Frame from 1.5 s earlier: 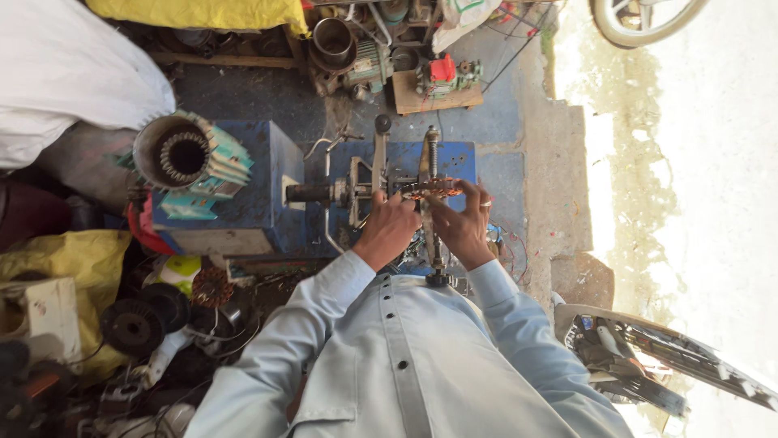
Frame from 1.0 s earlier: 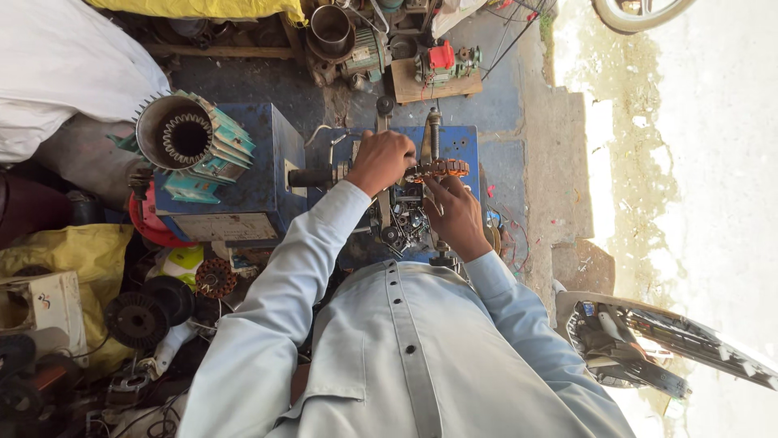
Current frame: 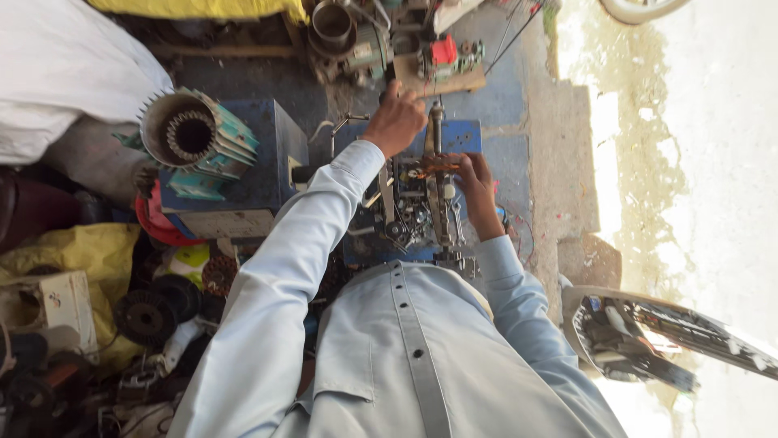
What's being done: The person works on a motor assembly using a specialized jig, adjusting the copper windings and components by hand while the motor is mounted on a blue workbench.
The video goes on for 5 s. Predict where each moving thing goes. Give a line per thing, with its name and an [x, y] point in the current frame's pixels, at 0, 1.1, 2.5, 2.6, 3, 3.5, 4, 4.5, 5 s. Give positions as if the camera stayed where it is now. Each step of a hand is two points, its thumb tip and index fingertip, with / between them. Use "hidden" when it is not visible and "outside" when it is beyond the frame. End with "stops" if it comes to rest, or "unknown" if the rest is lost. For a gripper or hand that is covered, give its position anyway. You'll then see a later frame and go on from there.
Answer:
copper-wound stator: [438, 167] [423, 167] [432, 174] [429, 174] [431, 172] [430, 170] [426, 166] stops
red handwheel: [156, 214] [156, 214] [156, 214] [156, 214] [161, 192] [164, 208] stops
left hand: [417, 125]/[413, 130] [417, 107]/[418, 98] [202, 215]/[170, 196] [100, 230]/[64, 219] [130, 191]/[147, 184] [223, 265]/[203, 270] [340, 246]/[337, 245] [239, 235]/[238, 228] [174, 190]/[176, 180]
right hand: [469, 161]/[461, 158] [439, 161]/[436, 158] [459, 119]/[440, 130] [457, 118]/[437, 130] [436, 126]/[426, 142] [420, 142]/[422, 135] [416, 144]/[416, 132] [416, 142]/[416, 136] [414, 145]/[417, 138]

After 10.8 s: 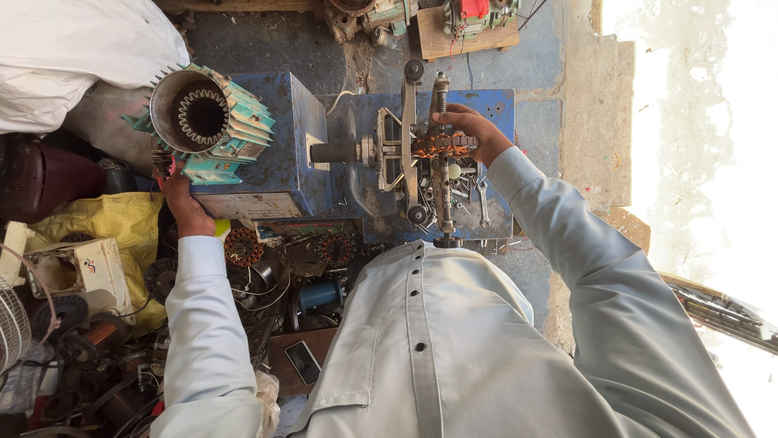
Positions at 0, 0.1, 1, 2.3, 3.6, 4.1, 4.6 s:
copper-wound stator: [445, 145] [445, 145] [450, 145] [428, 151] [436, 139] stops
red handwheel: [167, 178] [167, 178] hidden [171, 193] [166, 172] stops
left hand: [184, 171]/[188, 155] [184, 172]/[188, 155] [173, 167]/[172, 158] [188, 184]/[167, 172] [176, 168]/[183, 160] stops
right hand: [438, 116]/[441, 109] [438, 117]/[440, 110] [442, 109]/[451, 96] [419, 125]/[423, 117] [428, 118]/[429, 106] stops

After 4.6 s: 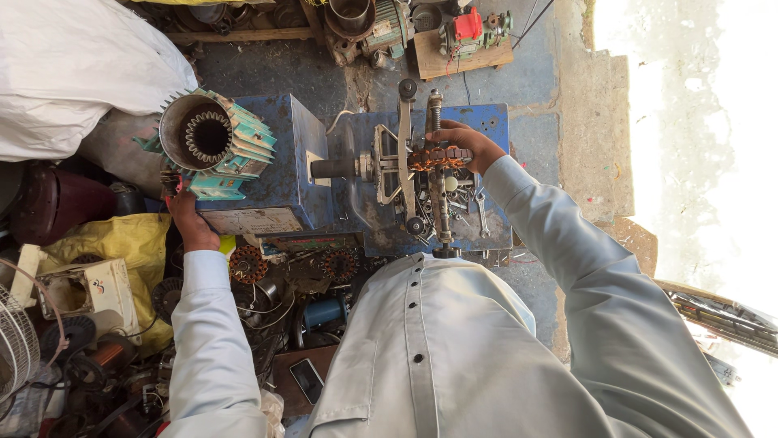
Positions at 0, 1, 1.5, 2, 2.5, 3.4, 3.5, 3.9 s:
left hand: [189, 192]/[197, 179] [190, 189]/[193, 174] [189, 188]/[195, 176] [187, 190]/[173, 178] [189, 190]/[195, 190] [187, 194]/[189, 184] stops

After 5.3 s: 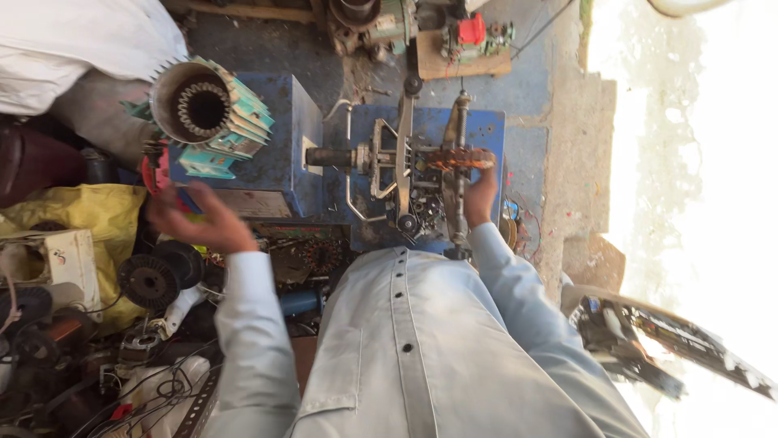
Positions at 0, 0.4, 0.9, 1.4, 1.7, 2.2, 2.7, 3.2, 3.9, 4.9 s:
copper-wound stator: [461, 158] [454, 164] [457, 164] [457, 163] [455, 163] [455, 159] [457, 163] [443, 157] [441, 161] [445, 165]
bent metal winding arm: [349, 158] [349, 158] [349, 158] [349, 158] [358, 173] [351, 167] [340, 158] [323, 144] stops
left hand: [200, 180]/[185, 181] [429, 204]/[417, 175] [440, 195]/[435, 193] [453, 138]/[446, 132] [450, 136]/[448, 124] [442, 112]/[438, 118] [436, 91]/[438, 95] [439, 90]/[443, 86] [446, 89]/[448, 84] [148, 175]/[154, 171]
right hand: [451, 177]/[475, 150] [459, 162]/[470, 148] [469, 182]/[467, 171] [436, 201]/[447, 173] [384, 223]/[379, 203] [489, 159]/[483, 153] [462, 174]/[468, 167] [457, 150]/[449, 150] [441, 157]/[438, 158] [456, 116]/[450, 124]

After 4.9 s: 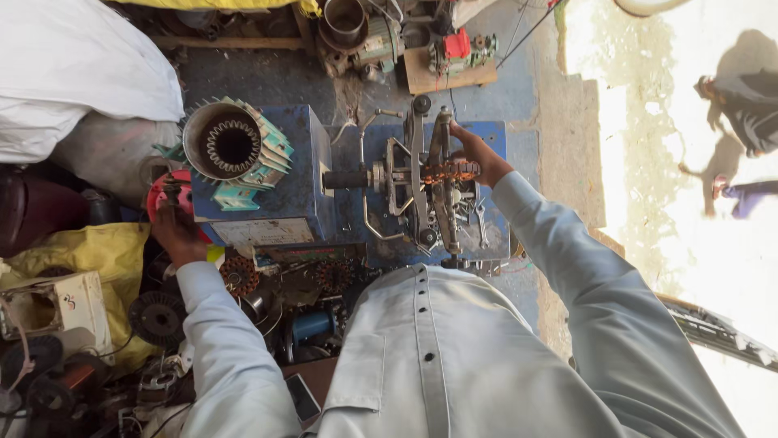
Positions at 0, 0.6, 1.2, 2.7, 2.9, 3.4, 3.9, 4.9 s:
red handwheel: [170, 200] [181, 211] [181, 211] [181, 211] [181, 211] [181, 211] [181, 211] [177, 203]
left hand: [159, 201]/[165, 197] [287, 259]/[294, 262] [352, 251]/[357, 252] [172, 209]/[182, 199] [230, 261]/[243, 264] [358, 408]/[353, 386] [344, 357]/[344, 344] [198, 193]/[197, 179]
right hand: [459, 123]/[452, 132] [447, 132]/[445, 130] [446, 129]/[443, 128] [442, 136]/[443, 128] [446, 135]/[444, 128] [444, 138]/[440, 128] stops

